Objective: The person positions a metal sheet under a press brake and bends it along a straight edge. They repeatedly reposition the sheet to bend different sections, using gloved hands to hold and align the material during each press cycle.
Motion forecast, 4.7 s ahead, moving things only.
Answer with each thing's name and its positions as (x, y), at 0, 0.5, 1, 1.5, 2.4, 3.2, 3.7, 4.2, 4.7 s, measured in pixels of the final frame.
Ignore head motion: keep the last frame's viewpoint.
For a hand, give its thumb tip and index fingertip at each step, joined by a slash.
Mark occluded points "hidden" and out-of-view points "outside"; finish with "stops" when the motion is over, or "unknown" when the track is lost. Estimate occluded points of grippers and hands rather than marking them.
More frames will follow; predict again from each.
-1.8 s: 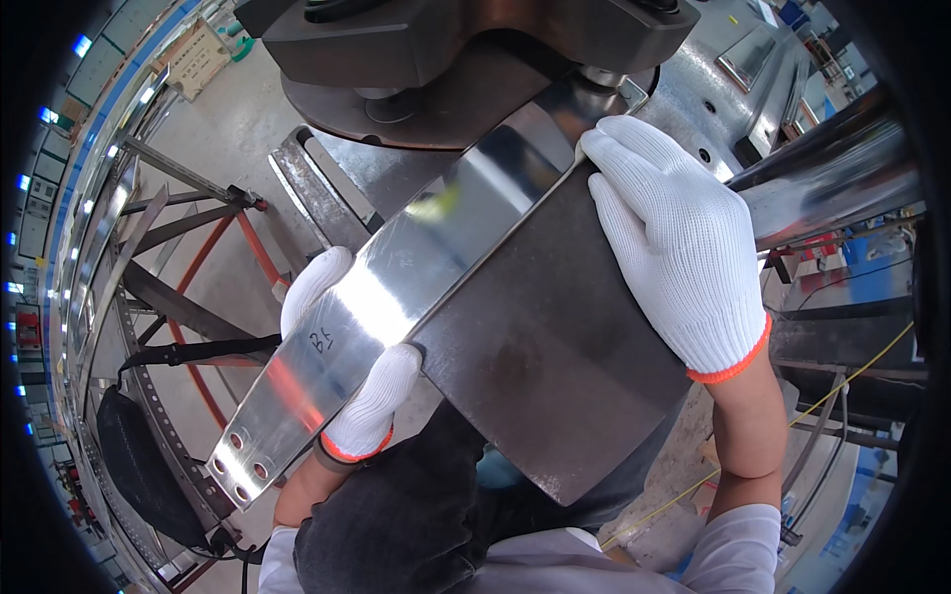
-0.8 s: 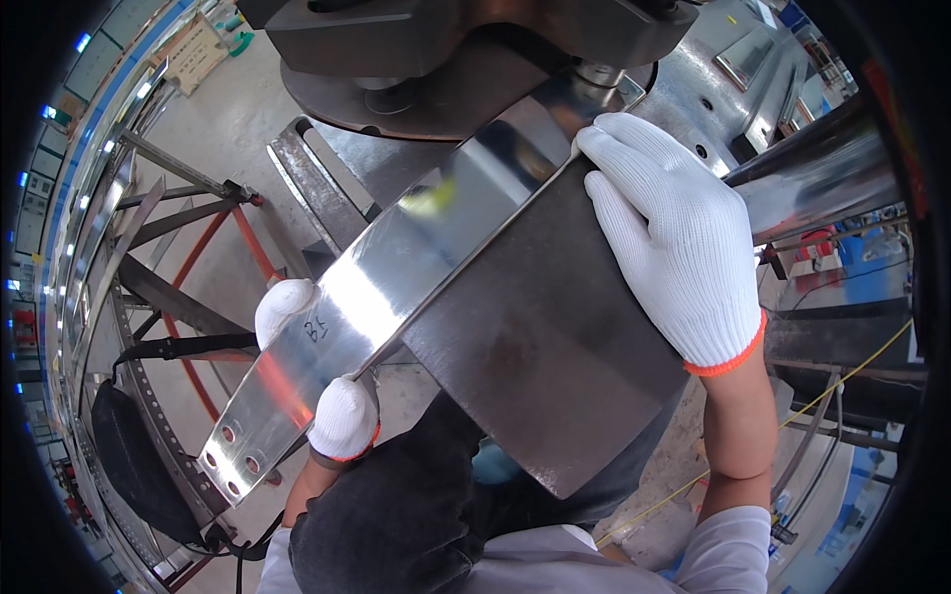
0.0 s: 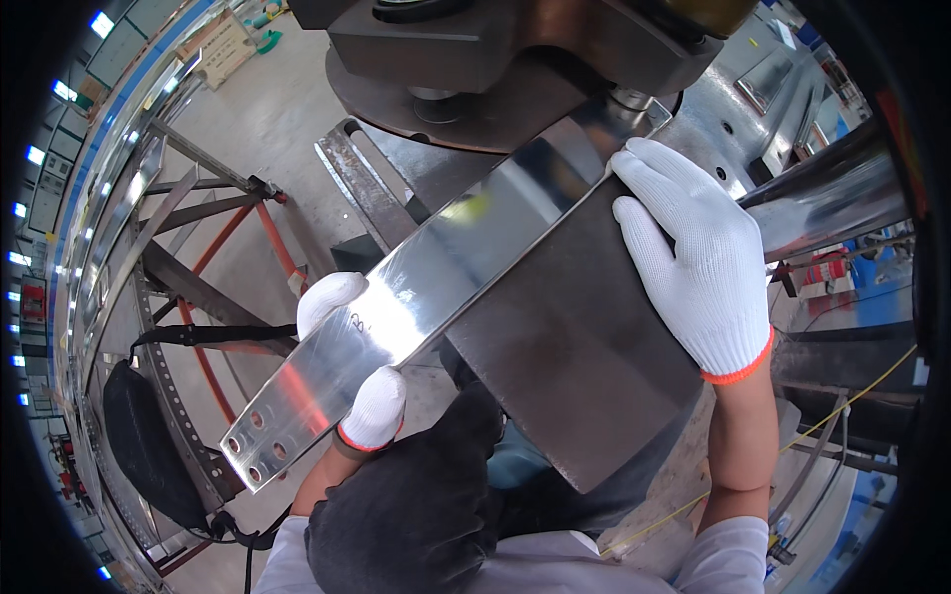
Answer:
left hand: (391, 386)/(341, 272) (385, 383)/(332, 275) (402, 386)/(333, 282) (418, 359)/(343, 267) stops
right hand: (632, 203)/(629, 165) (623, 212)/(621, 159) (618, 210)/(606, 144) (613, 213)/(605, 143) stops

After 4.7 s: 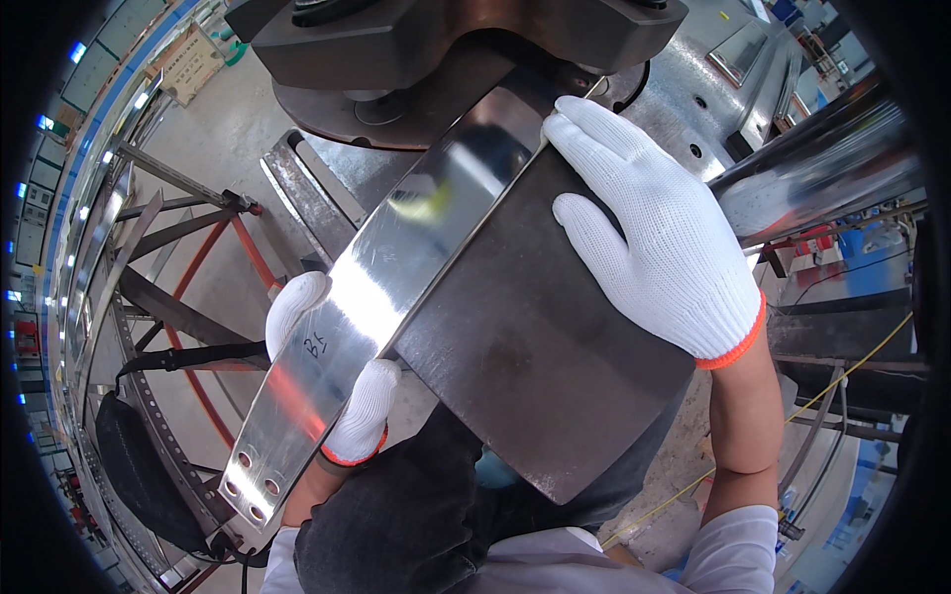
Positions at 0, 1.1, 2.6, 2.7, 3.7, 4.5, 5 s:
shiny steel strip marked B5: (407, 249) (409, 248) (390, 246) (391, 246) (397, 227) (485, 226) (497, 227)
left hand: (381, 368)/(295, 280) (384, 376)/(300, 274) (231, 465)/(258, 387) (229, 461)/(255, 385) (266, 424)/(247, 365) (278, 392)/(338, 303) (275, 431)/(314, 344)
right hand: (572, 203)/(562, 124) (573, 202)/(563, 126) (683, 349)/(675, 300) (698, 354)/(690, 307) (755, 355)/(743, 315) (784, 333)/(763, 305) (757, 337)/(741, 300)

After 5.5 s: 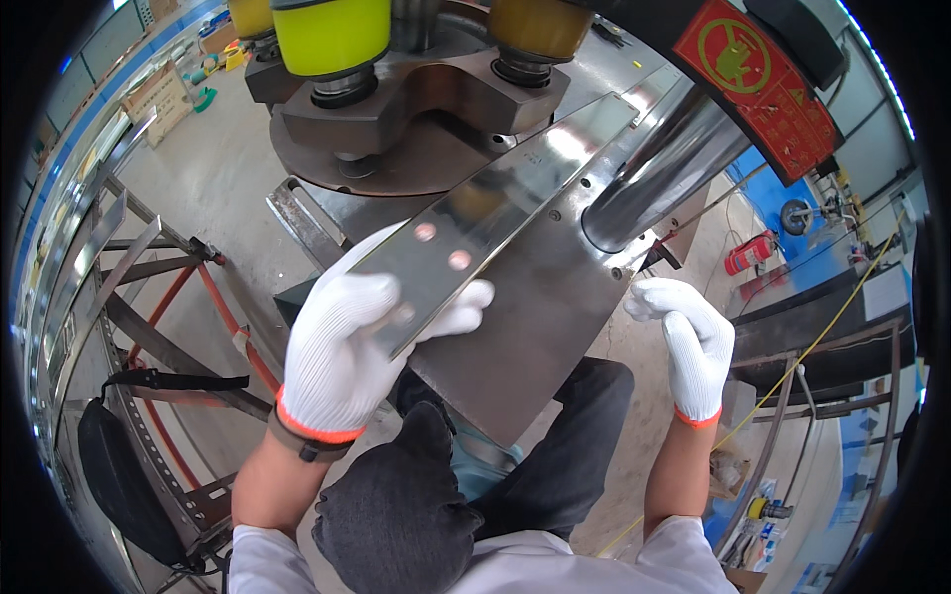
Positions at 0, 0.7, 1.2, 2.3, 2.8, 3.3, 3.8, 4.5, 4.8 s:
shiny steel strip marked B5: (513, 190) (625, 137) (599, 133) hidden hidden hidden hidden hidden hidden
shiny steel strip with drawn circles: hidden hidden hidden hidden hidden hidden hidden (710, 191) (737, 275)
left hand: (388, 279)/(434, 231) (558, 127)/(571, 161) (598, 118)/(609, 135) (499, 306)/(526, 249) (500, 308)/(535, 255) (510, 313)/(534, 257) (513, 308)/(536, 260) (510, 297)/(527, 258) (523, 299)/(534, 262)
right hand: (664, 319)/(645, 297) (731, 209)/(708, 193) (627, 124)/(607, 117) (621, 101)/(614, 102) (652, 95)/(655, 98) (680, 108)/(682, 125) (712, 137)/(710, 143) (723, 194)/(706, 181) (726, 331)/(720, 305)

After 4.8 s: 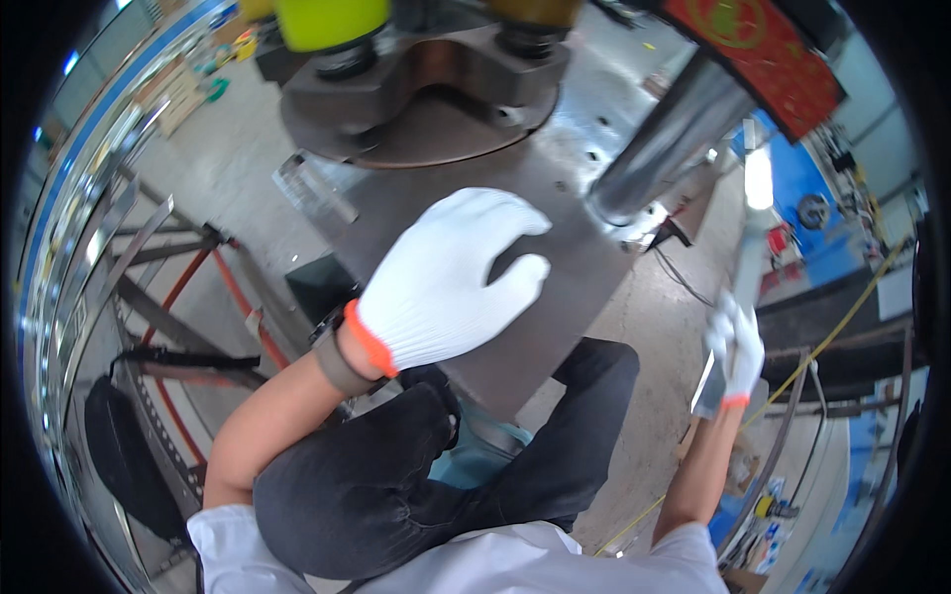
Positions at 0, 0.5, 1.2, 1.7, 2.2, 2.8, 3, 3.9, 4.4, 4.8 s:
shiny steel strip with drawn circles: (750, 255) (807, 387) (576, 318) (558, 288) (538, 286) (425, 257) (399, 234) stops
left hand: (522, 267)/(534, 229) (511, 247)/(520, 222) (439, 215)/(458, 193) (363, 316)/(387, 276) (353, 330)/(383, 279) (341, 319)/(345, 264) (383, 317)/(349, 254) (349, 332)/(296, 260) (365, 331)/(299, 265) (365, 314)/(297, 254)
right hand: (739, 312)/(733, 286) (685, 530)/(696, 490) (579, 473)/(558, 427) (593, 440)/(582, 397) (529, 435)/(506, 384) (389, 366)/(381, 297) (359, 321)/(361, 262) (632, 98)/(618, 74) (573, 115)/(566, 102) (569, 112)/(566, 103)

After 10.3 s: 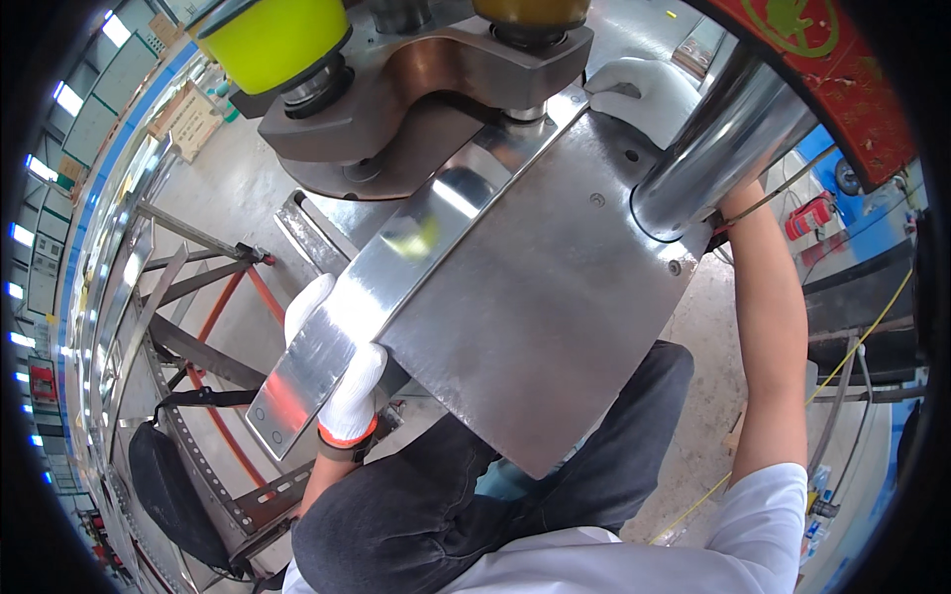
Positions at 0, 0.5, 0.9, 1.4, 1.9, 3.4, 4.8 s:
shiny steel strip with drawn circles: (410, 249) (405, 262) (400, 265) (400, 267) (398, 267) (401, 266) (408, 251)
left hand: (377, 350)/(313, 280) (349, 390)/(291, 323) (378, 370)/(310, 297) (375, 374)/(311, 303) (376, 372)/(309, 302) (377, 375)/(312, 301) (319, 413)/(282, 326)
right hand: (600, 98)/(593, 88) (596, 116)/(590, 108) (587, 119)/(581, 112) (580, 114)/(580, 113) (579, 117)/(575, 110) (581, 117)/(575, 109) (584, 109)/(580, 106)

